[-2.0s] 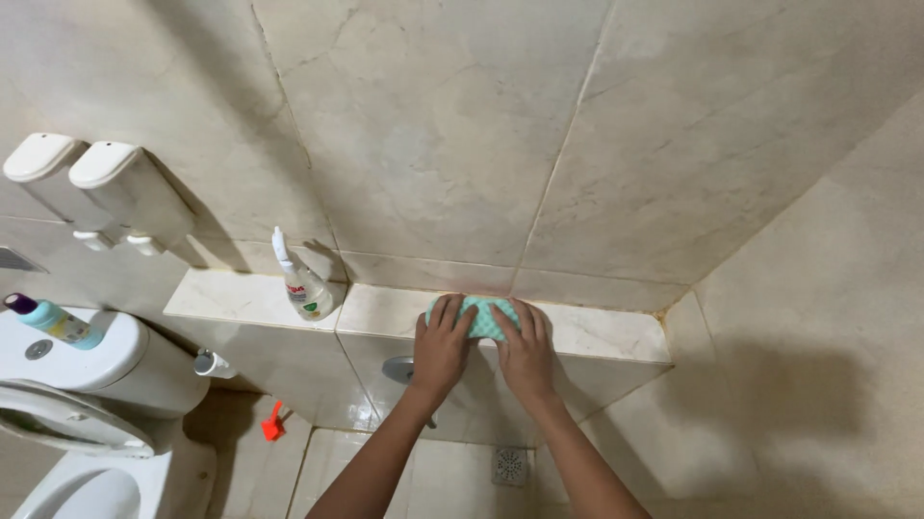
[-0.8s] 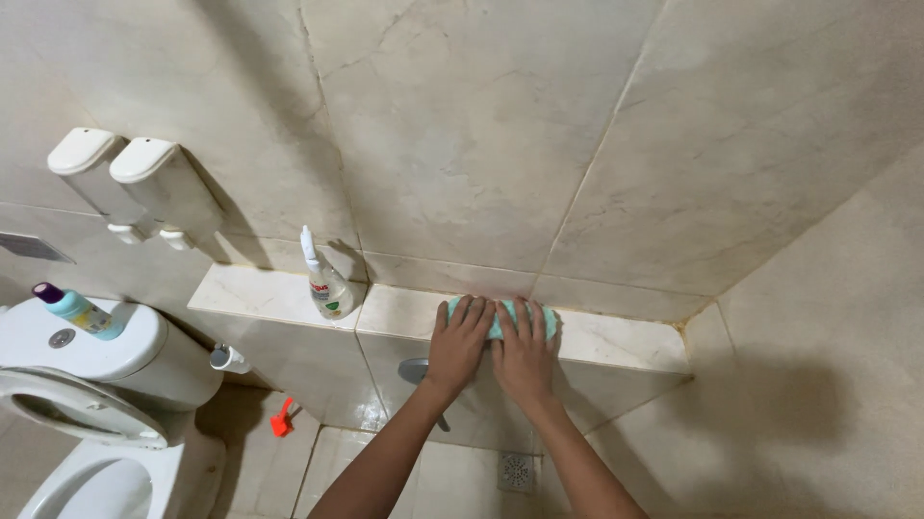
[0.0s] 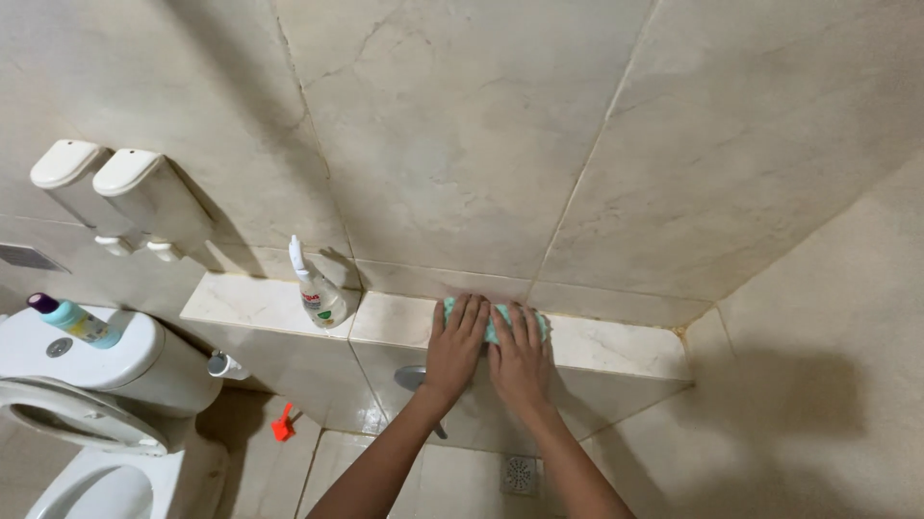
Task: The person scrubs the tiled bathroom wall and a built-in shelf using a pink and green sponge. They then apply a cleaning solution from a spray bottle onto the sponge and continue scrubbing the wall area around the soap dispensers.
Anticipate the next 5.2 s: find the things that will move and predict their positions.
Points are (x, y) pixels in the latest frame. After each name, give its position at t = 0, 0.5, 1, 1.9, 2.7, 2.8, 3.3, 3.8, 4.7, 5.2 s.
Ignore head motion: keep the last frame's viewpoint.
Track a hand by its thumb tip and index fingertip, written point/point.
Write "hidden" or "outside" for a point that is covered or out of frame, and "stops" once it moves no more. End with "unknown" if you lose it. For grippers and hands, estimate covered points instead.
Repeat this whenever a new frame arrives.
green and pink sponge: (497, 320) (468, 319) (464, 328) (435, 332) (442, 333) (439, 332) (476, 333) (454, 328) (478, 333) (447, 331)
left hand: (483, 339)/(484, 300) (451, 340)/(456, 301) (453, 346)/(455, 307) (427, 355)/(425, 313) (433, 352)/(432, 315) (428, 358)/(427, 317) (467, 357)/(468, 314) (443, 351)/(443, 311) (466, 353)/(467, 314) (439, 354)/(436, 314)
right hand: (492, 346)/(495, 307) (466, 342)/(466, 305) (461, 350)/(466, 312) (432, 358)/(434, 313) (436, 358)/(442, 319) (433, 359)/(435, 317) (475, 357)/(479, 321) (453, 352)/(455, 313) (475, 356)/(478, 319) (448, 354)/(447, 315)

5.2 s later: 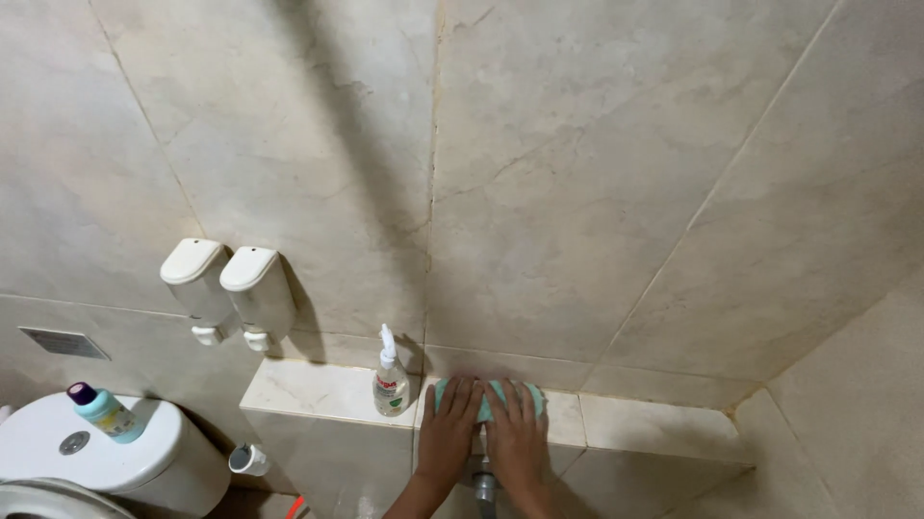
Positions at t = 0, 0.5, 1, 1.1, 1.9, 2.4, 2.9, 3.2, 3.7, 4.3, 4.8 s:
green and pink sponge: (488, 401) (527, 399) (504, 405) (501, 406) (528, 408) (493, 403) (534, 404) (526, 408) (504, 405) (534, 406) (494, 399)
left hand: (478, 424)/(477, 383) (517, 421)/(519, 381) (488, 426)/(493, 387) (485, 431)/(490, 389) (509, 424)/(518, 390) (479, 426)/(481, 387) (517, 422)/(525, 386) (510, 429)/(516, 392) (488, 426)/(494, 388) (515, 422)/(526, 388) (478, 422)/(484, 383)
right hand: (489, 424)/(490, 384) (529, 423)/(531, 388) (506, 428)/(506, 390) (502, 429)/(501, 391) (531, 432)/(532, 396) (497, 427)/(495, 390) (536, 431)/(538, 392) (526, 429)/(527, 394) (508, 428)/(505, 389) (537, 428)/(539, 392) (498, 424)/(496, 385)

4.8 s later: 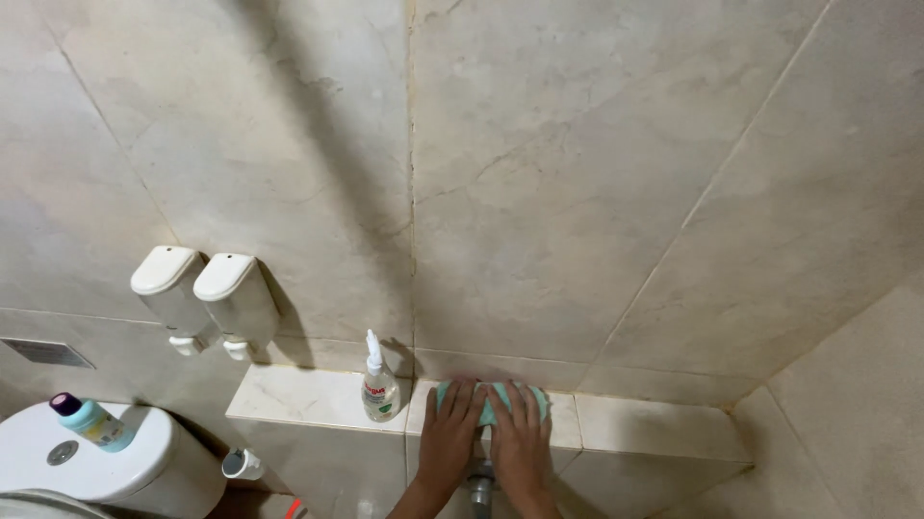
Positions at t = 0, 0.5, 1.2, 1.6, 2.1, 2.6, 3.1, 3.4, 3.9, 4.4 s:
green and pink sponge: (491, 402) (515, 407) (506, 405) (540, 406) (550, 408) (532, 420) (570, 415) (540, 405) (568, 417) (581, 405)
left hand: (476, 426)/(480, 387) (501, 423)/(506, 388) (492, 428)/(499, 389) (532, 428)/(532, 388) (537, 431)/(539, 392) (524, 440)/(521, 405) (557, 437)/(560, 400) (528, 429)/(530, 391) (558, 438)/(557, 400) (566, 428)/(569, 392)
right hand: (496, 428)/(492, 388) (519, 432)/(518, 394) (514, 429)/(509, 392) (546, 430)/(544, 391) (555, 431)/(552, 393) (541, 444)/(532, 405) (576, 439)/(569, 397) (548, 431)/(543, 393) (578, 442)/(570, 403) (588, 430)/(583, 393)

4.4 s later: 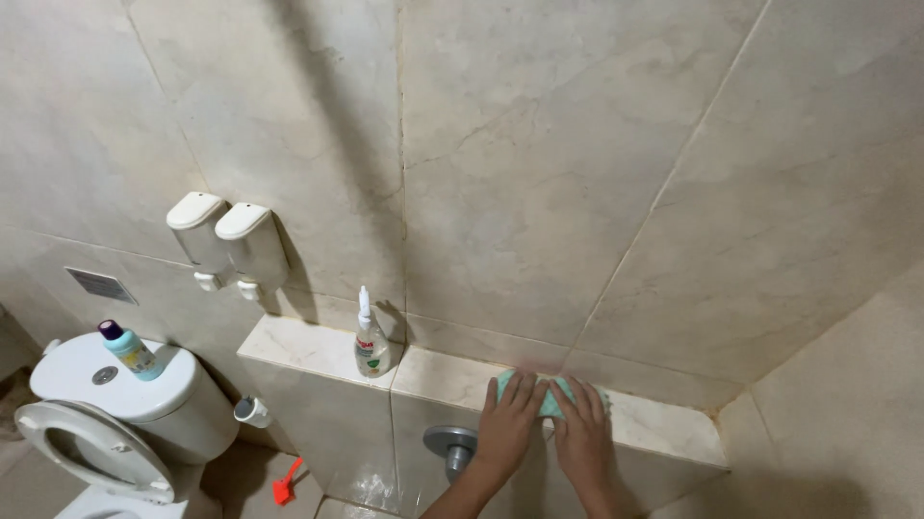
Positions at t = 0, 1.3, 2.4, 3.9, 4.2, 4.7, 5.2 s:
green and pink sponge: (552, 395) (538, 397) (301, 350) (319, 372) (338, 397) (369, 419) (378, 428)
left hand: (534, 415)/(541, 381) (530, 419)/(531, 380) (298, 374)/(303, 337) (308, 392)/(320, 357) (313, 434)/(343, 389) (349, 422)/(362, 394) (367, 435)/(366, 426)
right hand: (557, 420)/(554, 383) (539, 422)/(540, 388) (298, 377)/(302, 339) (327, 398)/(349, 343) (351, 417)/(367, 400) (356, 442)/(380, 416) (372, 436)/(384, 427)

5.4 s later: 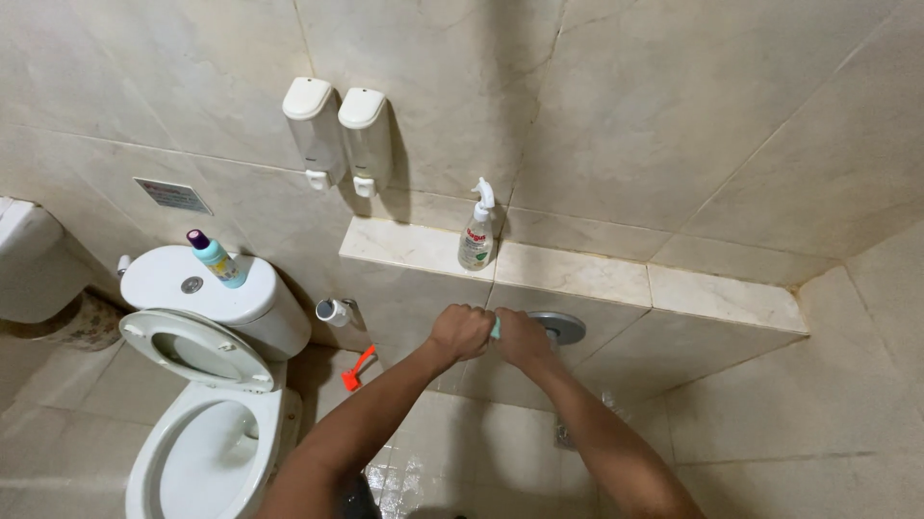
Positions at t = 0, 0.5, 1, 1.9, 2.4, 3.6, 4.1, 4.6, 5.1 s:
green and pink sponge: (494, 329) (496, 336) (499, 351) (492, 354) (448, 286) (409, 210) (392, 212) stops
clear spray bottle with white trigger: (478, 232) (478, 232) (478, 232) (478, 232) (478, 232) (478, 232) (477, 216) (479, 219) (432, 253)
left hand: (483, 335)/(480, 327) (493, 341)/(489, 349) (509, 346)/(506, 350) (497, 352)/(497, 354) (428, 300)/(438, 259) (412, 236)/(406, 202) (430, 258)/(434, 221) (445, 263)/(449, 217) (449, 280)/(426, 217)
right hand: (495, 337)/(498, 323) (498, 334)/(503, 328) (505, 320)/(517, 325) (492, 324)/(504, 325) (443, 318)/(458, 258) (405, 250)/(419, 205) (489, 198)/(523, 168) (493, 206)/(499, 177) (445, 242)/(452, 209)

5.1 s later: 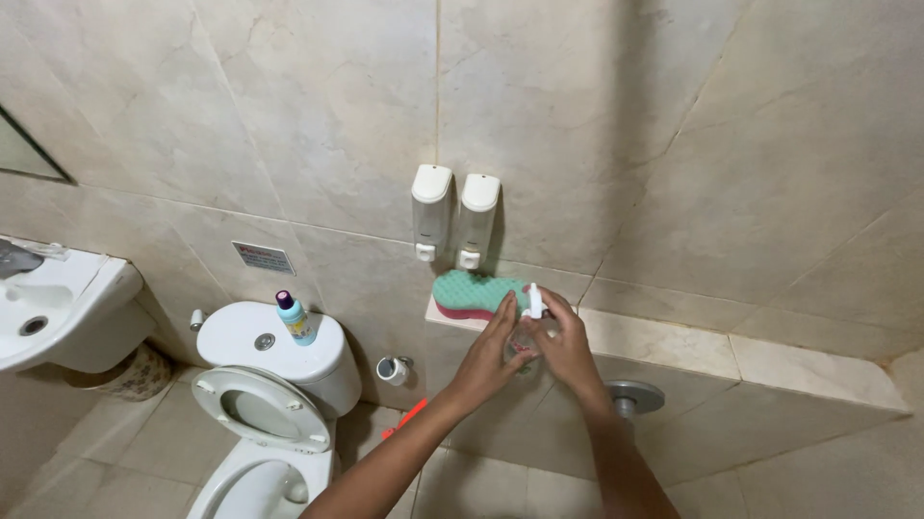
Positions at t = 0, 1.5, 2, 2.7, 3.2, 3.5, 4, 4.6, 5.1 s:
clear spray bottle with white trigger: (528, 332) (461, 302) (436, 303) (441, 308) (458, 310) (477, 311) (458, 308) (438, 303) (475, 308)
left hand: (533, 355)/(511, 292) (458, 311)/(457, 268) (431, 309)/(433, 268) (441, 309)/(435, 260) (457, 315)/(456, 264) (473, 318)/(476, 279) (455, 316)/(456, 273) (437, 299)/(435, 249) (475, 309)/(476, 262)
right hand: (527, 316)/(534, 285) (451, 308)/(462, 278) (432, 305)/(440, 275) (435, 306)/(449, 273) (450, 309)/(463, 278) (472, 311)/(483, 287) (452, 307)/(462, 279) (435, 297)/(445, 263) (467, 301)/(483, 271)

